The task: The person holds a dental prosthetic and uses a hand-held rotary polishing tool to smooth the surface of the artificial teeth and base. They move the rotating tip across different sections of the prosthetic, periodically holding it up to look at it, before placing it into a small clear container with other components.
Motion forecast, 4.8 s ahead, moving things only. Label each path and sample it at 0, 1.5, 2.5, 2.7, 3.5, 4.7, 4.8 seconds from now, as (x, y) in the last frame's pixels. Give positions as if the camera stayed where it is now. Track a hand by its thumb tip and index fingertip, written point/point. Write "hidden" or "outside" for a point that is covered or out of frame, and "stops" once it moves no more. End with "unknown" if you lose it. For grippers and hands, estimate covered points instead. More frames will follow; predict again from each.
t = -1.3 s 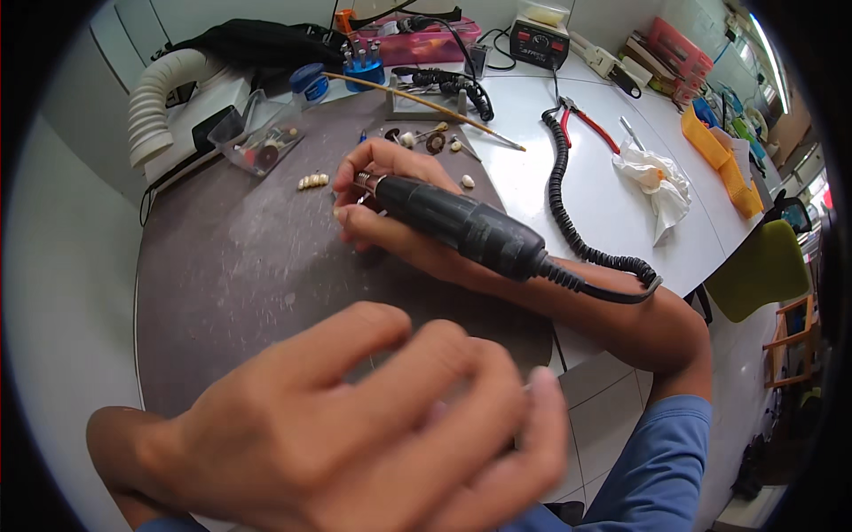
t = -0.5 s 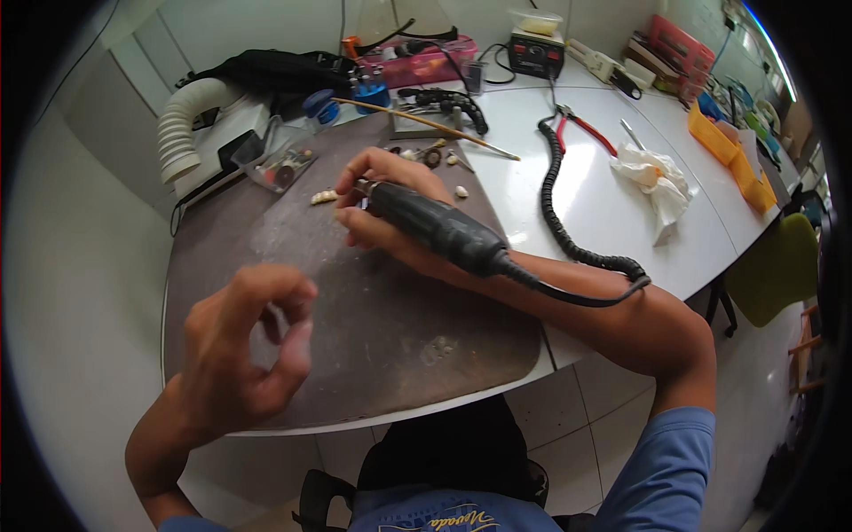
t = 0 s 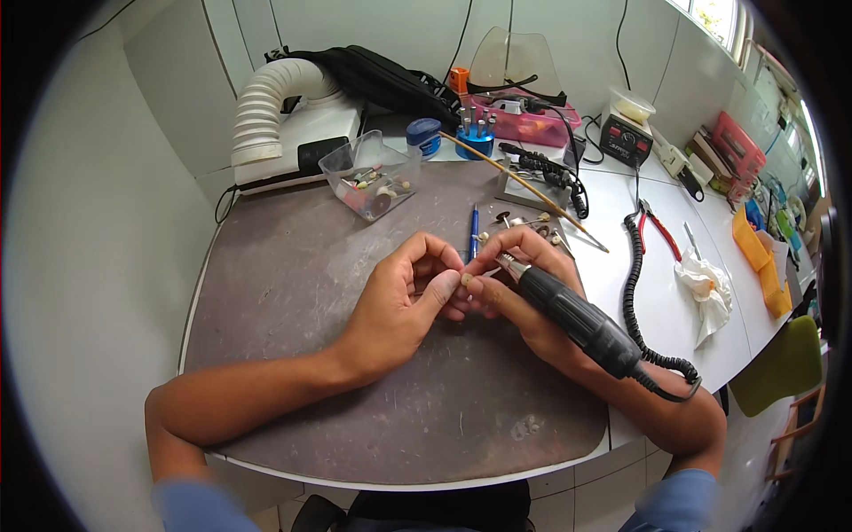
black rotary polishing handpiece: (572, 315) (575, 320) (599, 300) (602, 305) (580, 309) (663, 373) (649, 405)
single artificial tooth crown: (466, 279) (472, 281) (457, 262) (458, 264) (470, 278) (470, 321) (470, 325)
left hand: (458, 273)/(459, 266) (465, 286)/(470, 272) (448, 261)/(465, 253) (448, 260)/(467, 254) (465, 291)/(468, 263) (495, 373)/(525, 340) (524, 415)/(572, 377)
right hand: (473, 279)/(483, 263) (481, 283)/(490, 258) (519, 231)/(515, 228) (517, 235)/(512, 230) (483, 277)/(482, 254) (629, 400)/(641, 342) (625, 427)/(649, 367)

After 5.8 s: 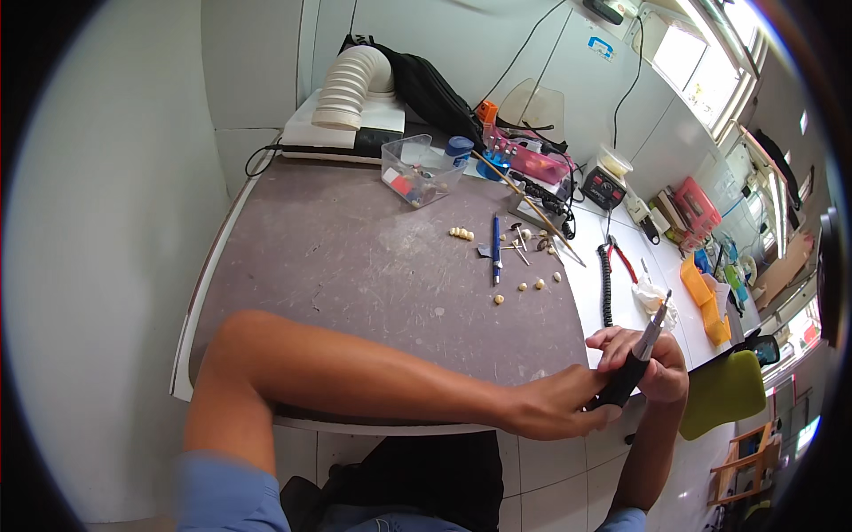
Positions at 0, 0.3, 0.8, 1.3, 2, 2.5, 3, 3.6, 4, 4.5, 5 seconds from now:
black rotary polishing handpiece: (628, 372) (619, 353) (590, 326) (584, 321) (589, 318) (564, 342) (562, 340) (565, 341) (565, 341) (565, 341) hidden
clear plastic container of polishing bits: (423, 172) (423, 172) (423, 172) (423, 172) (423, 172) (423, 172) (420, 171) (445, 271) (447, 280) stops
left hand: (616, 410)/(608, 404) (614, 388)/(602, 387) (606, 342)/(598, 352) (603, 339)/(595, 354) (591, 372)/(582, 380) (407, 201)/(350, 145) (425, 196)/(379, 132) (422, 326)/(416, 208) (416, 338)/(435, 230) (416, 340)/(423, 295) (414, 347)/(445, 250)
right hand: (653, 372)/(611, 363) (637, 351)/(609, 333) (584, 250)/(572, 258) (549, 201)/(549, 212) (581, 332)/(580, 285) (555, 354)/(546, 320) (555, 367)/(554, 316) (577, 377)/(588, 324) (550, 364)/(549, 326) (525, 308)/(516, 281) (497, 311)/(482, 294)

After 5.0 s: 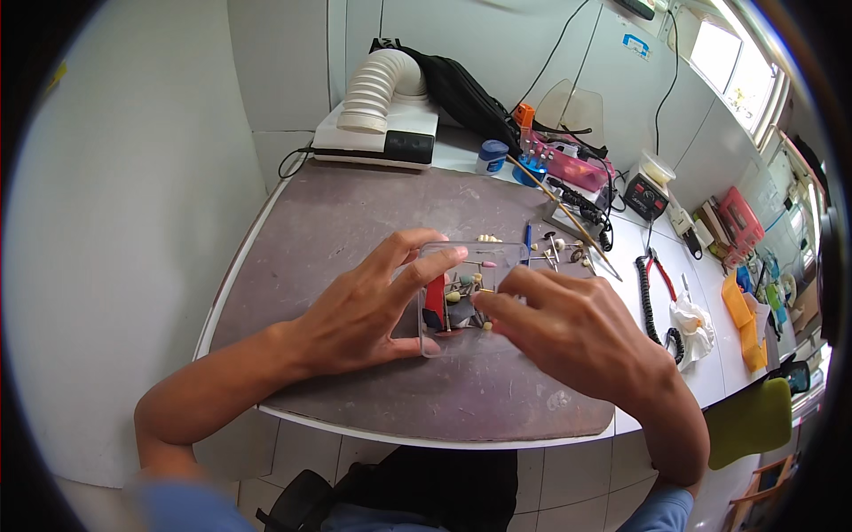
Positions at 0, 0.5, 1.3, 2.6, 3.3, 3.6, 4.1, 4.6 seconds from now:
clear plastic container of polishing bits: (466, 295) (456, 299) (448, 299) (457, 300) (453, 297) (451, 295) (436, 303) (433, 313)
left hand: (431, 355)/(463, 258) (430, 359)/(467, 236) (427, 354)/(466, 234) (431, 355)/(465, 232) (427, 356)/(462, 231) (425, 356)/(462, 233) (424, 353)/(461, 234) (424, 355)/(462, 243)
right hand: (518, 325)/(501, 306) (481, 321)/(476, 312) (466, 311)/(459, 297) (481, 290)/(481, 277) (480, 313)/(475, 304) (467, 319)/(461, 305) (452, 310)/(459, 299) (444, 304)/(454, 302)

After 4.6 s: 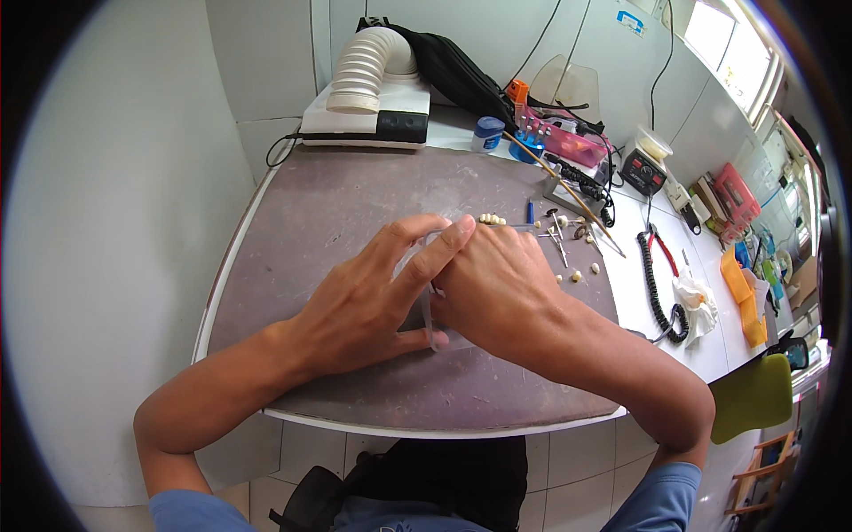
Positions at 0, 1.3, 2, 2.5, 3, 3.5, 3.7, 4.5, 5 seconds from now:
clear plastic container of polishing bits: (442, 299) (471, 271) (463, 266) (463, 264) (394, 201) (398, 193) stops
dental bridge of artificial teeth: (491, 219) (491, 219) (491, 219) (491, 219) (491, 219) (491, 219) (491, 219) (473, 172) (418, 158)
thin metal bur: hidden (563, 260) (500, 275) (509, 222) (558, 327) (547, 320) hidden hidden hidden
left hand: (432, 342)/(470, 225) (431, 330)/(448, 206) (429, 328)/(446, 205) (433, 326)/(441, 191) (399, 238)/(358, 149) (523, 327)/(540, 320) (500, 276)/(512, 286) (527, 387)/(540, 373) (524, 389)/(535, 375)
right hand: (450, 288)/(460, 285) (570, 276)/(583, 265) (529, 278)/(532, 268) (523, 232)/(521, 213) (574, 311)/(574, 301) (561, 332)/(567, 314) (587, 356)/(593, 327) (482, 177)/(486, 171) (425, 163)/(422, 161)

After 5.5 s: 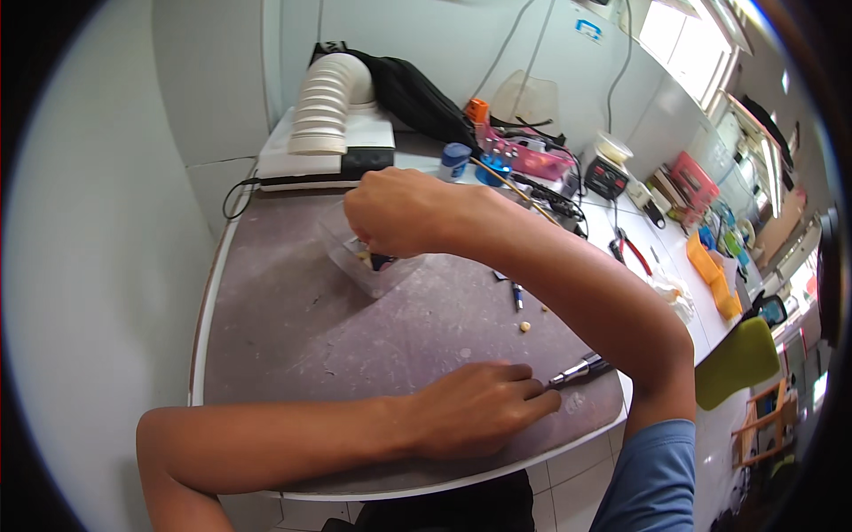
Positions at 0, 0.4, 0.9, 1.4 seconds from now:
dental bridge of artificial teeth: (390, 230) (384, 249) stops
right hand: (382, 236)/(381, 232) (566, 224)/(561, 223) (567, 237)/(559, 231) (569, 251)/(570, 247)

